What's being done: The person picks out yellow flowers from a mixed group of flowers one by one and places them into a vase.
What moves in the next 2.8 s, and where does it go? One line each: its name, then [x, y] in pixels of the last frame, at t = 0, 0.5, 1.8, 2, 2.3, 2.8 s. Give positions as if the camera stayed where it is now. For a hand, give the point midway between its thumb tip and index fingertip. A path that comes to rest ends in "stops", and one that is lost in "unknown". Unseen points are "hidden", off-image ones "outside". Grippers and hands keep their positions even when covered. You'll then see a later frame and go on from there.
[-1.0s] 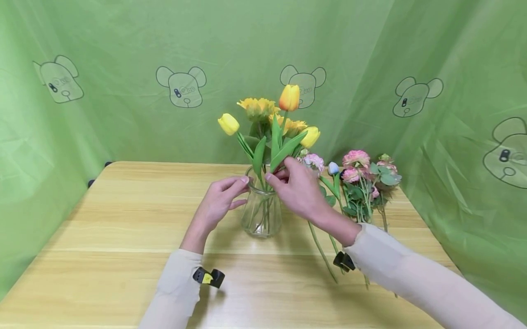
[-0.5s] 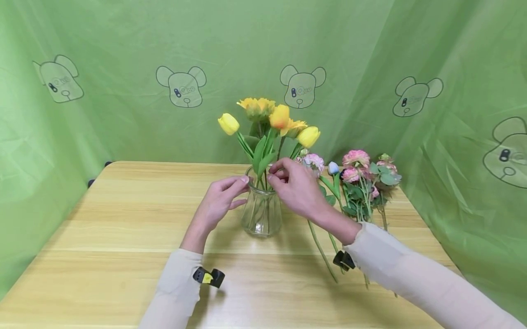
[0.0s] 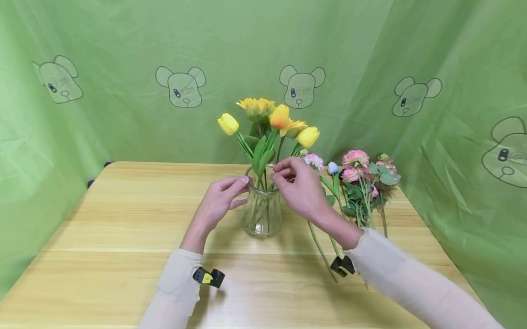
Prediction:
left hand: [263, 178] [262, 179] [260, 193] [261, 196] stops
right hand: [287, 173] [298, 174] [293, 199] [291, 202] stops

